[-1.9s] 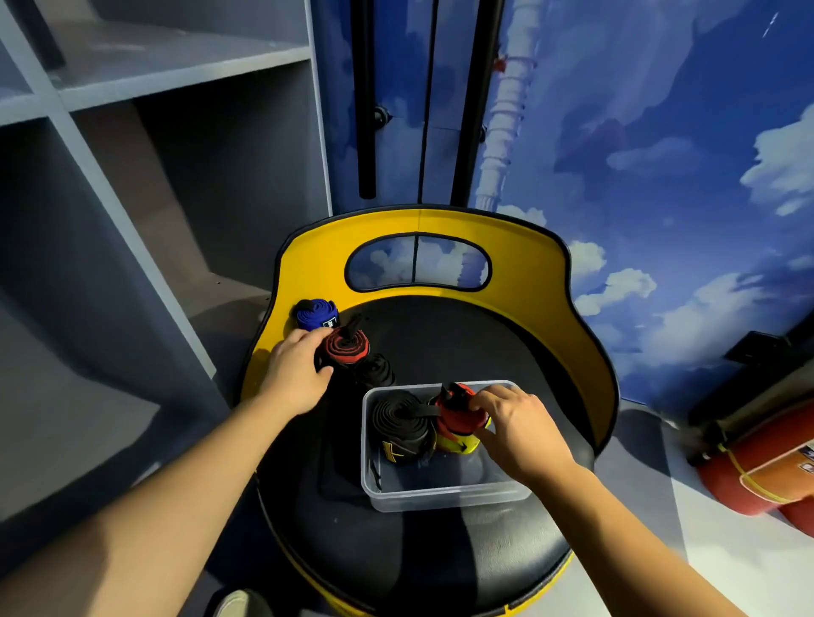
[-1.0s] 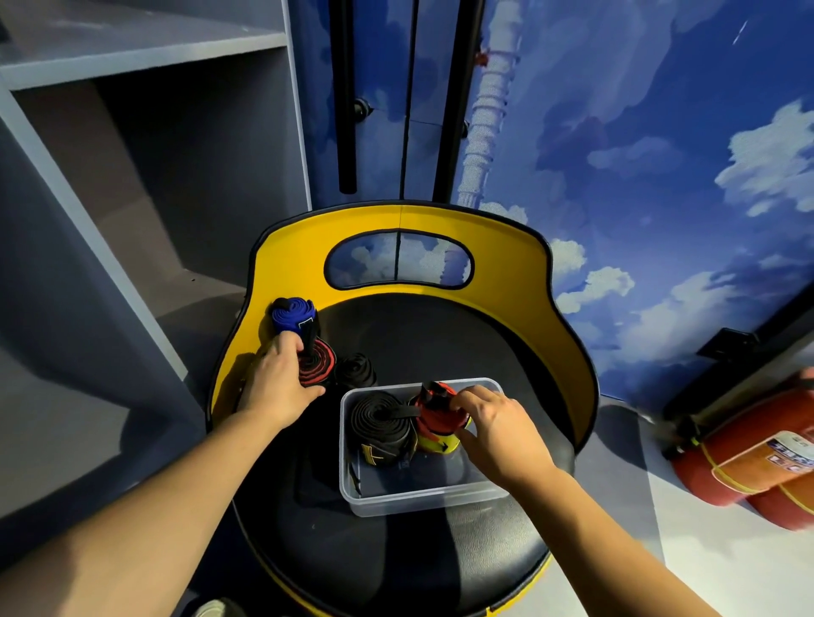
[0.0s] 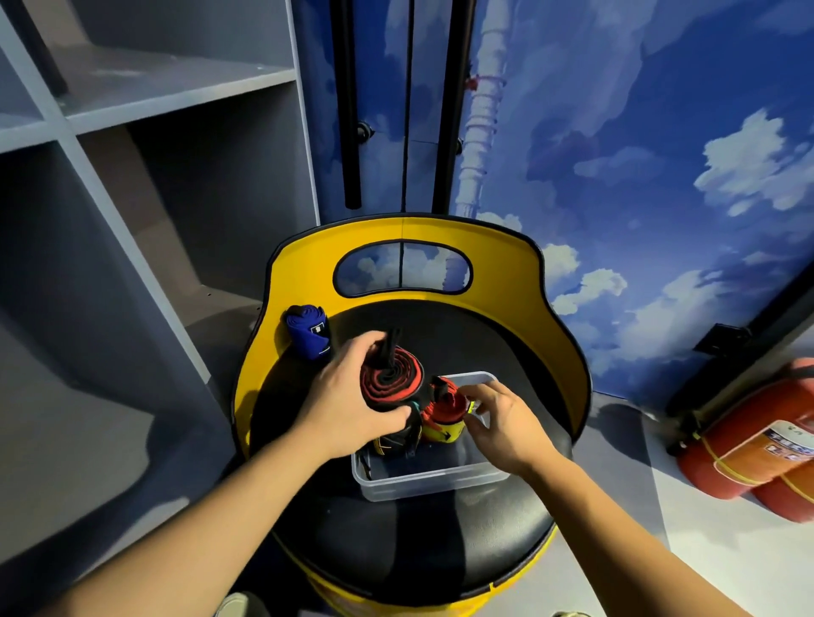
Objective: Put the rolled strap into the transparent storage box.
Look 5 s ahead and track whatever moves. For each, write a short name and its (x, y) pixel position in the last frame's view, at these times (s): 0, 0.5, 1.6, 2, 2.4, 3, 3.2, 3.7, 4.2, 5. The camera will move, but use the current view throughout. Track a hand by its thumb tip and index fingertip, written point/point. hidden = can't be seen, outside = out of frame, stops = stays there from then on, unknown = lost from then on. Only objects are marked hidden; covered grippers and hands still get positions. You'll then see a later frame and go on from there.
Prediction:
red and black rolled strap: (392, 380) (428, 385) (504, 411) (478, 409) (479, 411) (480, 419) (479, 423) (480, 429) (478, 433) (461, 426)
left hand: (407, 412)/(388, 337) (444, 418)/(411, 334) (433, 434)/(449, 424) (441, 470)/(451, 421) (440, 468)/(450, 420) (440, 468)/(443, 414) (439, 465)/(448, 414) (434, 448)/(446, 403) (425, 440)/(445, 395) (396, 405)/(400, 378)
right hand: (464, 414)/(454, 393) (444, 429)/(447, 364) (497, 435)/(494, 389) (471, 434)/(473, 379) (476, 443)/(477, 376) (493, 454)/(473, 398) (480, 445)/(462, 398) (471, 438)/(488, 415) (481, 434)/(480, 415) (453, 391)/(447, 370)

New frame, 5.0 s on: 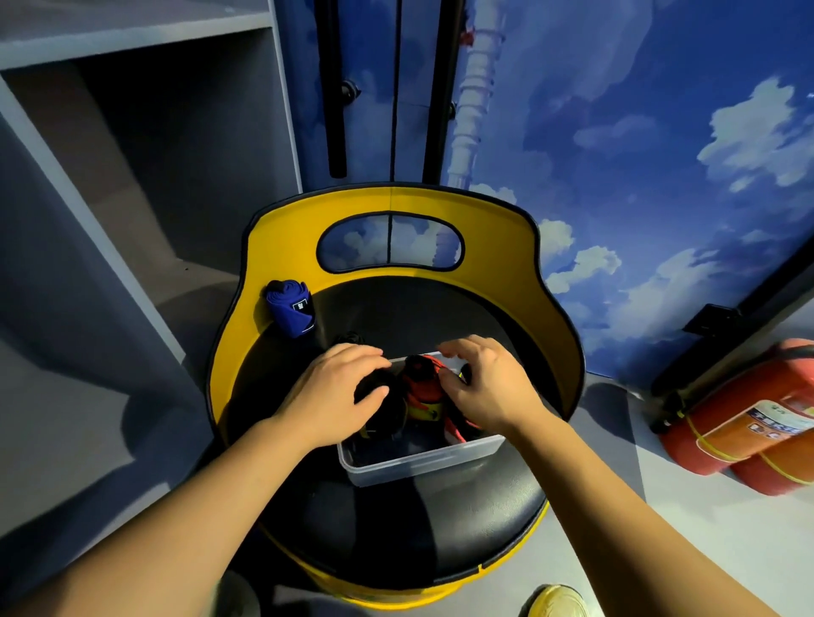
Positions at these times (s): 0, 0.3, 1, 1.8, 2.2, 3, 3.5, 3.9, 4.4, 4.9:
blue rolled strap: (290, 308) (290, 308) (286, 294) (361, 279) (420, 405) (424, 412) (396, 411) (398, 419) (394, 425) (391, 425)
left hand: (384, 386)/(389, 358) (342, 371)/(339, 343) (283, 315)/(281, 292) (320, 317)/(331, 266) (348, 414)/(352, 394) (375, 414)/(369, 379) (365, 436)/(358, 371) (368, 452)/(365, 380) (355, 452)/(364, 382) (348, 417)/(356, 386)
right hand: (444, 372)/(439, 349) (390, 373)/(389, 350) (299, 315)/(309, 289) (344, 309)/(372, 255) (412, 434)/(425, 367) (430, 435)/(415, 377) (393, 428)/(394, 373) (396, 451)/(398, 378) (401, 454)/(389, 391) (396, 460)/(391, 402)

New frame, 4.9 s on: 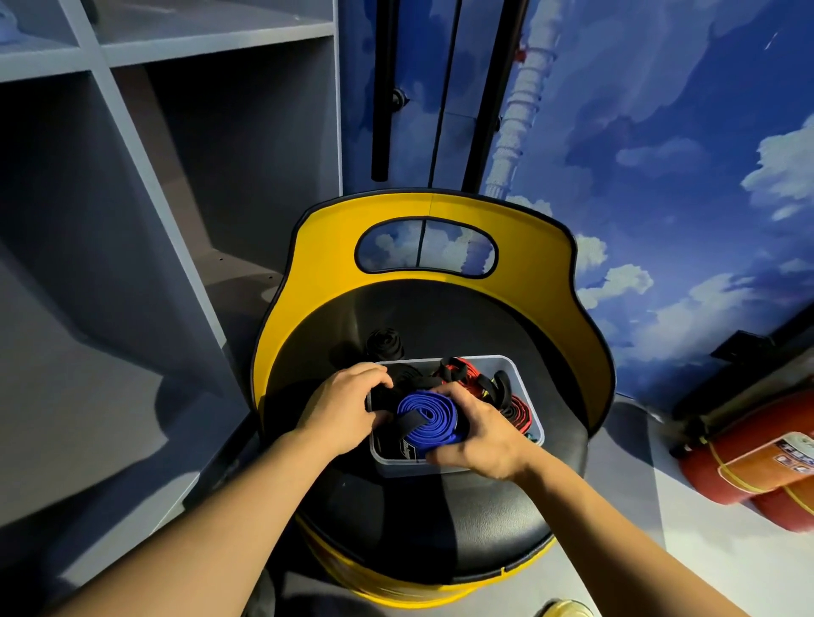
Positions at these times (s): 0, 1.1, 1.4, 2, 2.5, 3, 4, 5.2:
blue rolled strap: (427, 422) (420, 426) (421, 425) (426, 429) (422, 430) stops
left hand: (382, 412)/(391, 383) (382, 407)/(386, 380) (380, 419)/(387, 376) (379, 419)/(384, 370) (386, 404)/(385, 382) (392, 407)/(385, 383) (399, 404)/(384, 377) (414, 451)/(403, 426)
right hand: (430, 457)/(427, 400) (424, 460)/(415, 407) (425, 457)/(421, 392) (430, 450)/(422, 401) (434, 446)/(418, 397) (434, 452)/(418, 407) (422, 443)/(420, 418) (425, 433)/(427, 419)

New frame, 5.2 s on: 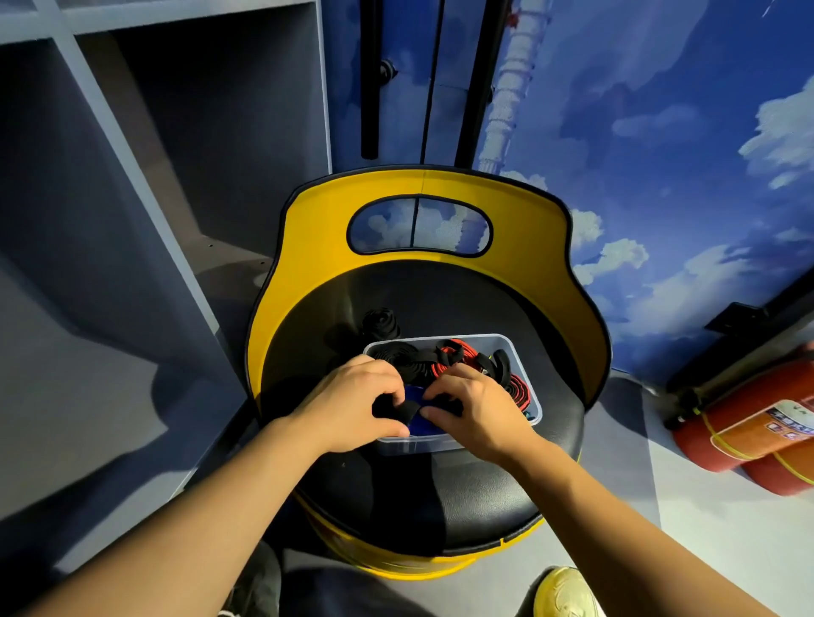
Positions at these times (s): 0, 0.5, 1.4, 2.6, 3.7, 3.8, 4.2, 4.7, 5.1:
black rolled strap: (380, 324) (380, 324) (380, 324) (380, 324) (416, 275) (442, 278) (528, 309) (532, 316) (526, 326)
left hand: (411, 429)/(401, 405) (403, 389)/(398, 370) (411, 419)/(414, 380) (397, 365)/(395, 351) (384, 285)/(390, 256) (404, 285)/(417, 255) (473, 317)/(496, 290) (475, 355)/(483, 356) (474, 362)/(475, 364)
right hand: (422, 412)/(424, 397) (418, 388)/(429, 378) (433, 418)/(423, 387) (435, 368)/(428, 351) (408, 300)/(438, 262) (435, 304)/(465, 259) (514, 326)/(534, 280) (524, 320)/(546, 286) (518, 332)/(539, 300)

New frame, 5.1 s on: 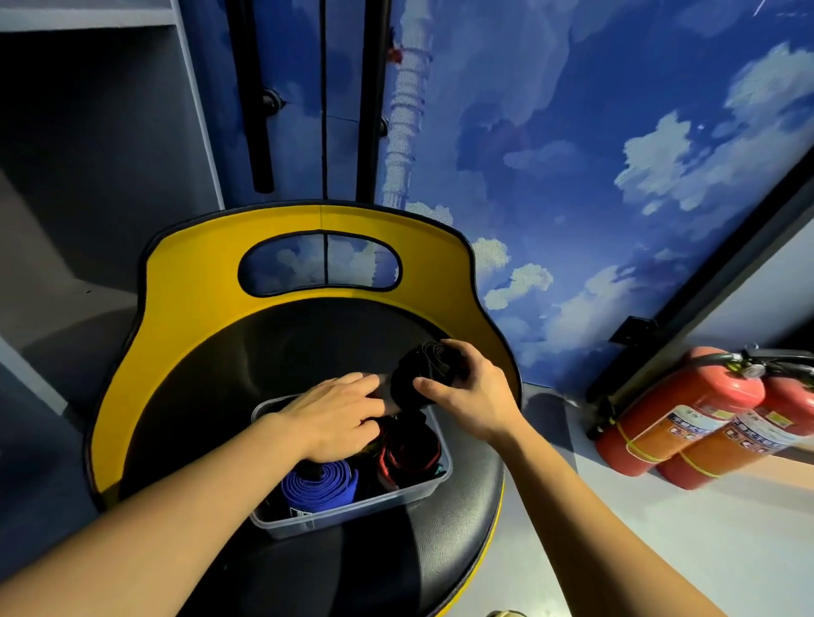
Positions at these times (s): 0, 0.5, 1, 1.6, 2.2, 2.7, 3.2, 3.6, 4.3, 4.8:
black rolled strap: (427, 374) (422, 383) (428, 382) (423, 383) (411, 388) (407, 389) (405, 395) (399, 396) (394, 400) (390, 402)
left hand: (377, 418)/(383, 415) (378, 422)/(387, 396) (374, 415)/(396, 406) (375, 422)/(391, 405) (372, 424)/(385, 402) (371, 425)/(386, 406) (369, 425)/(388, 414) (369, 424)/(381, 418) (365, 431)/(387, 420) (365, 425)/(384, 412)
right hand: (420, 381)/(442, 342) (417, 397)/(431, 349) (428, 395)/(439, 351) (423, 396)/(433, 351) (417, 405)/(414, 352) (408, 404)/(414, 356) (402, 410)/(414, 368) (401, 407)/(410, 371) (392, 411)/(411, 385) (403, 402)/(407, 383)

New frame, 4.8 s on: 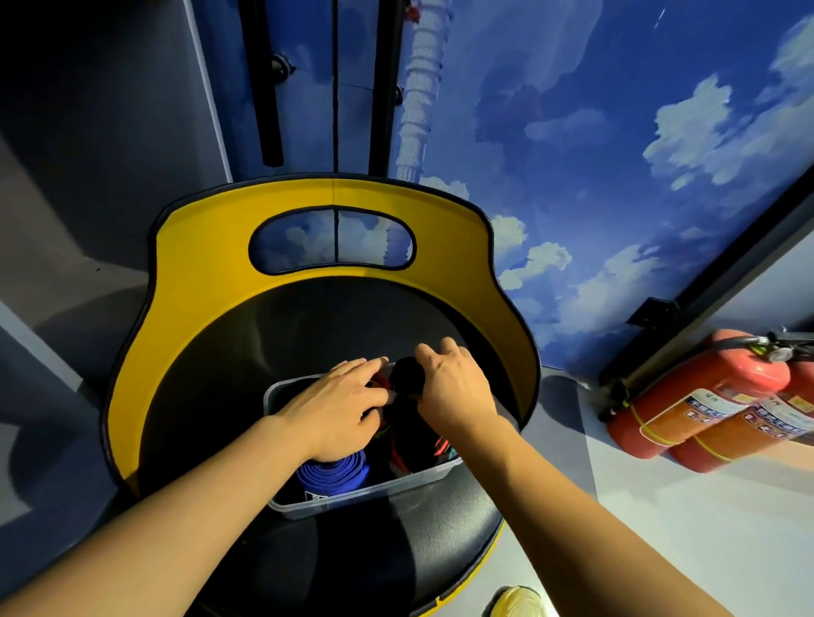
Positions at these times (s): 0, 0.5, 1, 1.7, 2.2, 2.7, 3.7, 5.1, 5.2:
left hand: (381, 405)/(400, 392) (385, 408)/(400, 401) (384, 411)/(401, 386) (378, 396)/(397, 364) (394, 431)/(394, 371) (395, 431)/(395, 371) (377, 428)/(379, 369) (52, 462)/(74, 311) outside
right hand: (420, 382)/(424, 363) (420, 392)/(415, 373) (433, 394)/(421, 379) (442, 423)/(422, 394) (408, 424)/(415, 396) (420, 417)/(423, 421) (383, 439)/(396, 384) (362, 353)/(343, 274) (226, 260)/(221, 166)

